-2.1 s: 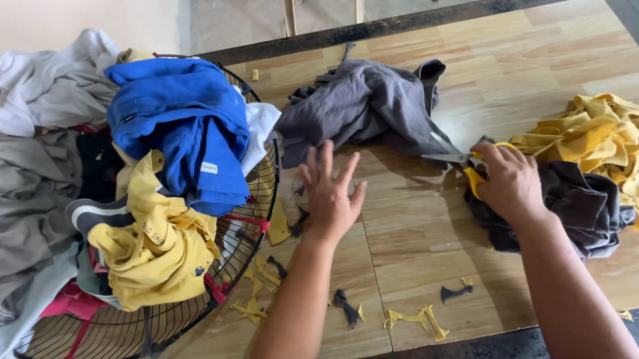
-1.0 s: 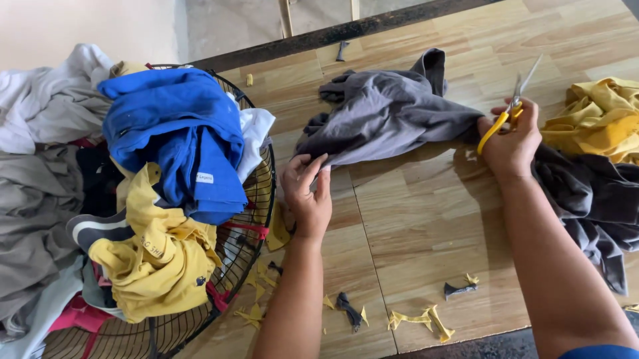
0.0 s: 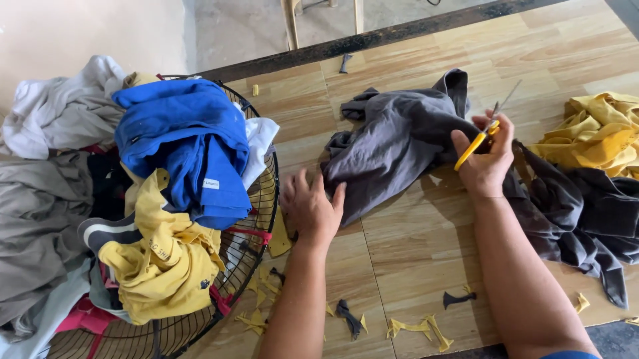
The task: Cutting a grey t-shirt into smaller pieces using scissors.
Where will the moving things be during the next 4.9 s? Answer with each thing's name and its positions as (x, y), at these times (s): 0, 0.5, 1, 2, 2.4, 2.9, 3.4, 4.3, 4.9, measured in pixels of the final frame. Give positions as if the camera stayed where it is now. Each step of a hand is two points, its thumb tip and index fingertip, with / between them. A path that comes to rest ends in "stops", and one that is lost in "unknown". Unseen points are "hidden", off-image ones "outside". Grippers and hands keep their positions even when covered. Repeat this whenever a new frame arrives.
yellow-handled scissors: (487, 128) (473, 135) (445, 135) (506, 125) (503, 123) (382, 110) (440, 64) (437, 141) (370, 110)
grey t-shirt: (394, 143) (389, 145) (388, 148) (401, 143) (395, 146) (402, 154) (336, 95) (338, 123) (351, 138)
left hand: (345, 187)/(321, 171) (321, 175)/(314, 173) (329, 175)/(308, 174) (360, 195)/(354, 194) (335, 174)/(364, 175) (366, 182)/(377, 197) (338, 182)/(345, 178) (336, 173)/(339, 168) (381, 196)/(381, 203)
right hand: (456, 133)/(492, 113) (444, 140)/(471, 119) (429, 152)/(448, 123) (470, 131)/(492, 120) (478, 124)/(512, 106) (384, 129)/(402, 112) (412, 69)/(430, 64) (444, 149)/(445, 139) (367, 121)/(376, 97)

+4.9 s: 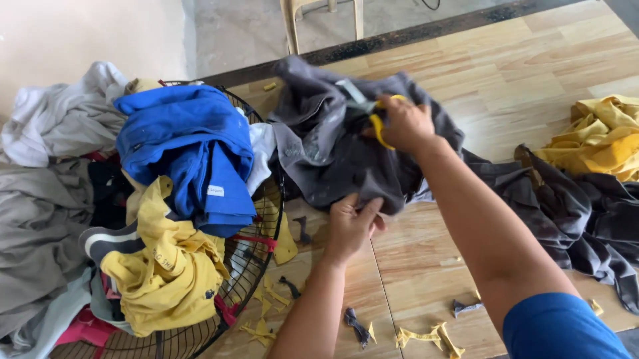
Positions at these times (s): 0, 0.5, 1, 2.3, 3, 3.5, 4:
yellow-handled scissors: (373, 112) (426, 155) (442, 150) (446, 178) (422, 208) (406, 230) (399, 231)
grey t-shirt: (354, 140) (395, 121) (394, 125) (408, 126) stops
left hand: (384, 198)/(384, 205) (351, 182)/(333, 174) (389, 200)/(390, 197) (380, 199)/(376, 181) (383, 194)/(358, 163) (376, 180)/(342, 149) (377, 188)/(338, 148)
right hand: (370, 123)/(379, 99) (404, 173)/(414, 144) (419, 160)/(431, 138) (421, 189)/(429, 166) (412, 216)/(404, 206) (395, 237)/(400, 249) (386, 239)/(392, 252)

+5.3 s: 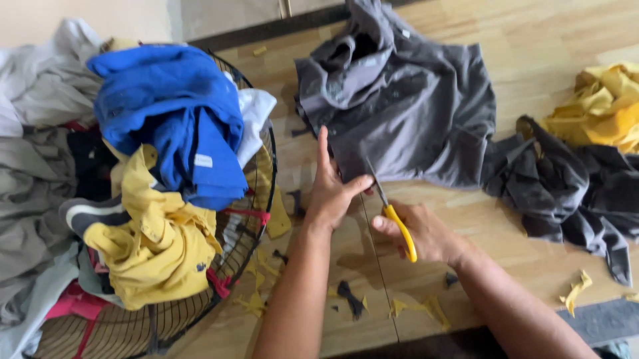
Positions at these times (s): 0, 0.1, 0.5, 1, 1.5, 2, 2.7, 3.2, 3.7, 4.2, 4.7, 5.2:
yellow-handled scissors: (389, 210) (390, 213) (386, 211) (384, 209) (385, 210) (390, 216) (394, 226) (397, 217) (392, 216) (389, 213) (384, 211) (386, 205)
left hand: (372, 182)/(321, 130) (373, 183)/(321, 133) (372, 183)/(317, 130) (373, 181)/(315, 129) (332, 159)/(311, 142) (331, 164)/(307, 140) (323, 162)/(295, 138) (350, 158)/(310, 143) (351, 160)/(327, 147) (371, 183)/(363, 150) (369, 179)/(352, 137) (374, 181)/(351, 132)
right hand: (376, 223)/(389, 234) (377, 218)/(390, 229) (373, 219)/(386, 230) (371, 212)/(386, 227) (373, 217)/(388, 230) (378, 225)/(392, 237) (383, 240)/(399, 249) (384, 227)/(402, 244) (379, 221)/(396, 245) (377, 220)/(389, 237) (369, 219)/(380, 233) (370, 217)/(382, 228)

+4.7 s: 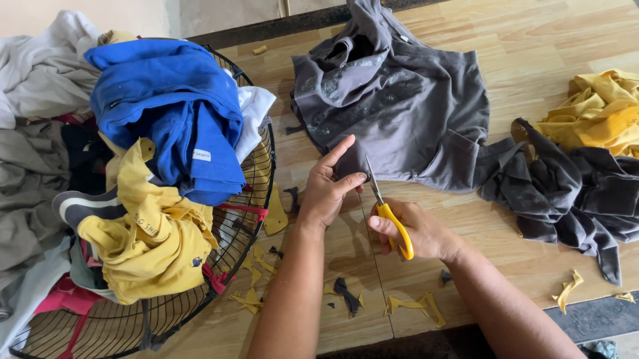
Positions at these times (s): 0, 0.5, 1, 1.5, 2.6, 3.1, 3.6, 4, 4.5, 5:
yellow-handled scissors: (383, 209) (385, 204) (387, 203) (384, 210) (389, 204) (390, 201) (389, 202) (395, 211) (405, 176) (393, 175)
left hand: (369, 177)/(353, 134) (374, 179)/(352, 130) (375, 184)/(350, 131) (378, 176)/(354, 128) (368, 172)/(340, 129) (375, 181)/(331, 126) (362, 158)/(327, 126) (321, 156)/(318, 141) (333, 167)/(325, 165) (327, 163)/(320, 155)
right hand: (368, 217)/(378, 232) (369, 215)/(381, 226) (377, 213)/(385, 226) (371, 219)/(385, 235) (377, 214)/(392, 228) (375, 210)/(393, 227) (374, 213)/(393, 230) (384, 230)/(402, 234) (385, 194)/(395, 188) (378, 189)/(391, 181)

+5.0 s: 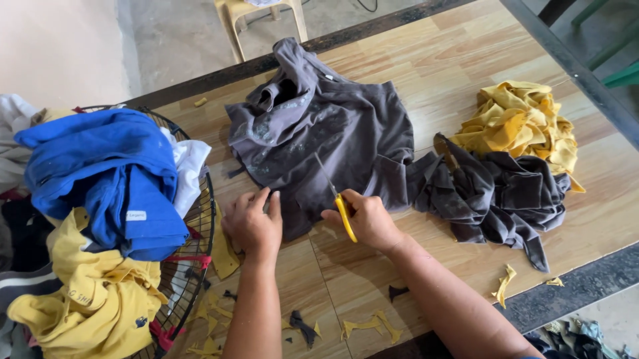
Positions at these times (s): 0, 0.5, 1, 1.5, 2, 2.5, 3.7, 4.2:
yellow-handled scissors: (338, 200) (331, 206) (350, 195) (361, 186) (340, 200) (335, 182) (308, 163) (353, 163)
grey t-shirt: (321, 142) (320, 141) (325, 139) (327, 137) (330, 135) (332, 133) (325, 139) (322, 141)
left hand: (277, 196)/(268, 190) (268, 190)/(265, 189) (267, 193)/(263, 189) (288, 192)/(275, 174) (305, 201)/(281, 177) (284, 192)/(286, 183) (274, 180)/(283, 183) (296, 188)/(303, 189)
right hand: (325, 216)/(339, 206) (319, 221)/(333, 209) (333, 209)/(344, 191) (351, 200)/(367, 183) (325, 219)/(331, 195) (315, 200)/(322, 182) (290, 189)/(291, 168) (336, 172)/(336, 163)

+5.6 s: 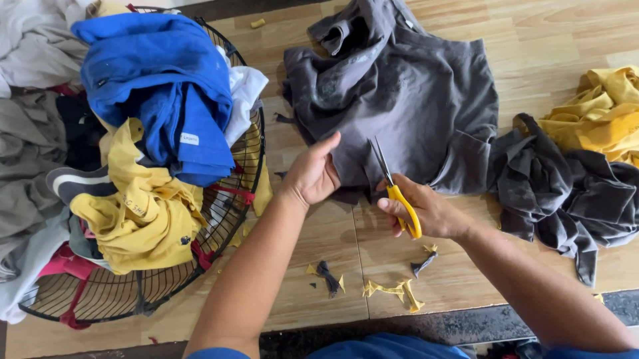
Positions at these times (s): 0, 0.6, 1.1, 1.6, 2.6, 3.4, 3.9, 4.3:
yellow-handled scissors: (392, 189) (385, 201) (386, 196) (383, 191) (390, 185) (386, 179) (383, 171) (382, 169)
left hand: (341, 125)/(355, 135) (344, 117)/(361, 126) (344, 121)/(360, 124) (365, 153)/(360, 129) (357, 176)/(355, 146) (369, 159)/(356, 134) (360, 155)/(349, 130) (360, 159)/(349, 130)
right hand: (383, 203)/(379, 192) (371, 214)/(379, 224) (373, 206)/(380, 221) (368, 202)/(378, 224) (375, 200)/(387, 209) (373, 196)/(387, 203) (369, 187)/(382, 195) (368, 188)/(382, 192)

